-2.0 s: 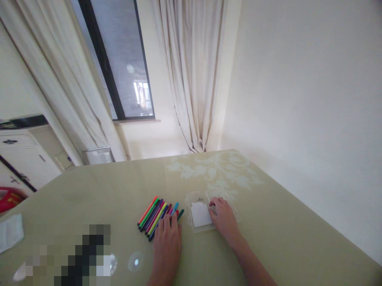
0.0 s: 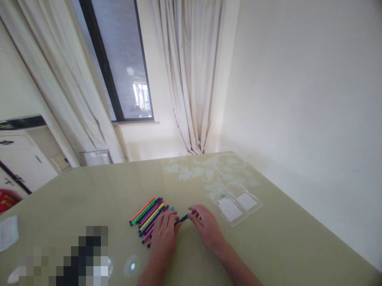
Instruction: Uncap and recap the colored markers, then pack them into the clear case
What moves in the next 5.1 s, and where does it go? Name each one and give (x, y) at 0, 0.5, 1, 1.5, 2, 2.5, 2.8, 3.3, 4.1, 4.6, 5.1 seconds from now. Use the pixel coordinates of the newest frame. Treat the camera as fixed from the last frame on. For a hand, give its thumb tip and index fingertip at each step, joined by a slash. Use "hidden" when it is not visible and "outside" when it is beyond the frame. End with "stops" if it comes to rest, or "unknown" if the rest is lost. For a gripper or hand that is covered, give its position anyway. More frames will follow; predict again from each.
dark green marker: (178, 222) (175, 222) (181, 240) (181, 246) stops
red marker: (171, 216) (171, 216) (171, 216) (171, 221) (184, 224) (172, 223) (176, 227) (175, 243) stops
light blue marker: (171, 210) (171, 210) (171, 210) (171, 210) (171, 210) (171, 210) (171, 210) (166, 217) (185, 225) (174, 224) (179, 231)
dark green marker cap: (185, 218) (205, 199) (199, 206) stops
red marker cap: hidden hidden (170, 217) (174, 218) (190, 221) (202, 206) stops
light blue marker cap: (172, 209) (172, 209) (172, 209) (172, 209) (172, 209) (172, 209) (172, 209) (171, 210) (190, 223) (203, 209) (201, 208)
left hand: (176, 222)/(178, 220) (179, 222)/(179, 220) (186, 237)/(187, 236) (167, 222)/(168, 223) (184, 225)/(186, 227) (176, 222)/(177, 223) (177, 222)/(180, 222) (167, 218)/(169, 215) (184, 227)/(186, 226) (174, 223)/(176, 226) (183, 229)/(182, 224)
right hand: (192, 212)/(189, 210) (207, 199)/(205, 198) (203, 206)/(199, 205) (200, 208)/(196, 207) (190, 221)/(187, 222) (202, 208)/(199, 209) (202, 206)/(199, 206) (203, 206)/(201, 207) (190, 223)/(185, 222) (204, 208)/(200, 206) (204, 208)/(199, 208)

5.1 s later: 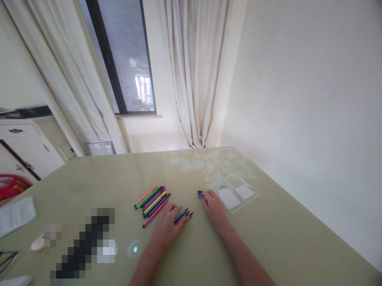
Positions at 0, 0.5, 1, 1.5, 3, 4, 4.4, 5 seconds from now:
pink marker: (155, 214) (177, 207) (188, 210) (185, 212) (176, 219) stops
brown marker: (158, 206) (158, 206) (158, 206) (158, 206) (167, 206) (172, 208) (171, 219) (171, 219)
dark blue marker: (156, 206) (156, 206) (156, 206) (156, 206) (156, 206) (156, 206) (161, 199) (186, 208)
pink marker cap: (165, 202) (182, 205) (192, 211) (189, 212) (200, 200) stops
brown marker cap: hidden hidden (168, 195) (168, 195) (172, 202) (205, 200) (201, 202) hidden
dark blue marker cap: hidden hidden hidden hidden hidden hidden (165, 196) (192, 207)
left hand: (184, 214)/(183, 210) (176, 209)/(178, 210) (186, 212)/(189, 215) (183, 213)/(184, 218) (165, 208)/(166, 206) (176, 207)/(173, 204) (159, 203)/(159, 200) (183, 210)/(185, 208)
right hand: (203, 198)/(199, 197) (193, 207)/(189, 200) (192, 212)/(189, 212) (191, 215)/(187, 214) (198, 201)/(196, 201) (204, 197)/(201, 195) (201, 203)/(198, 203) (195, 208)/(191, 202)

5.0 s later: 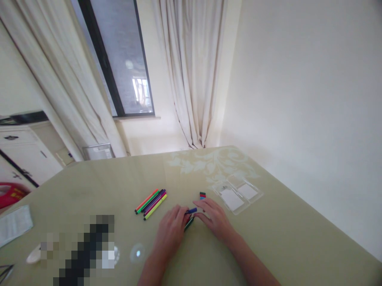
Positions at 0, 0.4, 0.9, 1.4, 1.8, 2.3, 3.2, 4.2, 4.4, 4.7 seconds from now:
dark blue marker: (189, 212) (192, 214) (189, 216) (177, 212) (171, 223) stops
yellow marker: (156, 207) (156, 207) (156, 207) (156, 207) (160, 202) (180, 205) hidden hidden hidden (168, 219)
magenta marker: (155, 204) (155, 204) (155, 204) (155, 204) (155, 204) (155, 204) (155, 204) (182, 209) (182, 210) (166, 207)
dark blue marker cap: (194, 210) (195, 215) (193, 215) (205, 205) (203, 206) (203, 205) (203, 205) hidden hidden hidden
yellow marker cap: (165, 197) (165, 197) (165, 197) (165, 197) (164, 198) (185, 203) (198, 196) (195, 192) stops
magenta marker cap: hidden hidden hidden hidden hidden (164, 194) (164, 194) (186, 195) (191, 195) (198, 195)
left hand: (185, 213)/(187, 211) (190, 217)/(191, 215) (191, 217)/(192, 215) (175, 210)/(175, 210) (158, 208)/(158, 203) (177, 208)/(179, 207) (174, 208)/(173, 209) (181, 211)/(185, 210) (182, 212)/(182, 213) (168, 207)/(167, 204)
right hand: (198, 211)/(193, 205) (197, 215)/(191, 212) (197, 215)/(189, 212) (205, 207)/(202, 205) (205, 207)/(204, 207) (199, 208)/(198, 201) (200, 195)/(197, 195) (188, 210)/(181, 206) (189, 209)/(182, 206) (197, 196)/(195, 195)

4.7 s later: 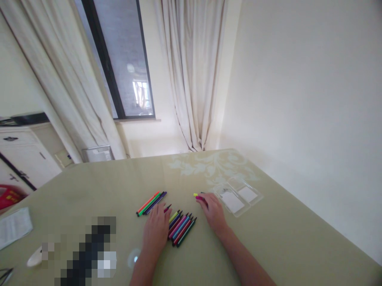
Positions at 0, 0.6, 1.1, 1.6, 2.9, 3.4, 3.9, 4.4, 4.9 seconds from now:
magenta marker: (167, 209) (165, 222) stops
purple marker: (155, 204) (162, 205) (182, 209) (162, 207) hidden hidden (162, 220) stops
black marker: (153, 203) (153, 203) (153, 203) (153, 203) (182, 213) (159, 208) (160, 218) stops
bright green marker: (150, 204) (150, 204) (150, 204) (150, 204) (150, 204) (150, 204) (154, 204) (176, 206) (181, 213)
purple marker cap: hidden (166, 199) (182, 199) (199, 199) stops
black marker cap: hidden (162, 193) (162, 193) (162, 193) (186, 212) (197, 202) (195, 205) hidden hidden
bright green marker cap: hidden hidden hidden hidden (158, 197) (158, 197) (159, 199) (185, 204) (185, 212)
left hand: (169, 209)/(169, 206) (154, 211)/(154, 208) (180, 212)/(183, 211) (169, 209)/(163, 208) (186, 214)/(182, 216) (164, 208)/(158, 210) (152, 209)/(149, 208) (169, 208)/(173, 206) (176, 209)/(173, 218)
right hand: (198, 198)/(196, 198) (198, 199)/(195, 197) (188, 211)/(183, 207) (200, 198)/(196, 197) (187, 213)/(182, 209) (196, 200)/(194, 196) (196, 205)/(195, 205) (191, 206)/(188, 197) (188, 211)/(184, 210)

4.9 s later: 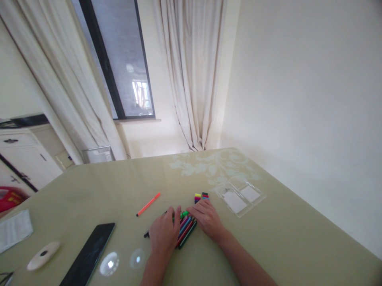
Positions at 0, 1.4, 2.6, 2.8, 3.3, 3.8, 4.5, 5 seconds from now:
clear plastic case: (241, 197) (241, 197) (241, 197) (241, 197) (241, 197) (236, 197) (230, 199) (230, 200)
bright green marker: (183, 214) (156, 221) stops
orange marker: (149, 204) (150, 206) (156, 208) (155, 213) (153, 220) stops
bright green marker cap: (186, 213) (197, 201) stops
orange marker cap: (158, 195) (158, 199) (201, 199) (197, 206) stops
left hand: (177, 209)/(174, 219) (146, 212)/(147, 209) (149, 207)/(149, 216) (148, 212)/(146, 219) (153, 210)/(150, 216) (189, 219)/(187, 226) (197, 224)/(196, 228) (189, 217)/(189, 219)
right hand: (190, 212)/(185, 210) (202, 200)/(200, 203) (202, 199)/(199, 197) (196, 204)/(196, 205) (219, 190)/(218, 188) (231, 199)/(234, 199) (226, 199)/(227, 203) (229, 198)/(230, 202)

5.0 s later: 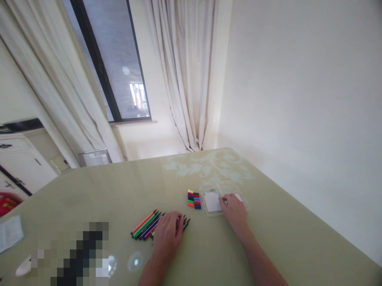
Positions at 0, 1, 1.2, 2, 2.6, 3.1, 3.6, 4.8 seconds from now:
clear plastic case: (223, 199) (236, 200) stops
dark green marker: (186, 225) (186, 225) (186, 225) (186, 225) (186, 225) (186, 225) (174, 231) (168, 221)
left hand: (180, 218)/(181, 220) (181, 229)/(168, 210) (179, 225)/(166, 208) (180, 225)/(169, 207) (182, 228)/(181, 219) (200, 243)/(196, 252) (180, 226)/(180, 226) (176, 217)/(177, 216)
right hand: (222, 198)/(223, 202) (212, 199)/(211, 200) (213, 199)/(211, 200) (203, 206)/(200, 205) (202, 206)/(200, 205) (204, 201)/(204, 207) (201, 199)/(200, 200) (201, 200)/(198, 199)

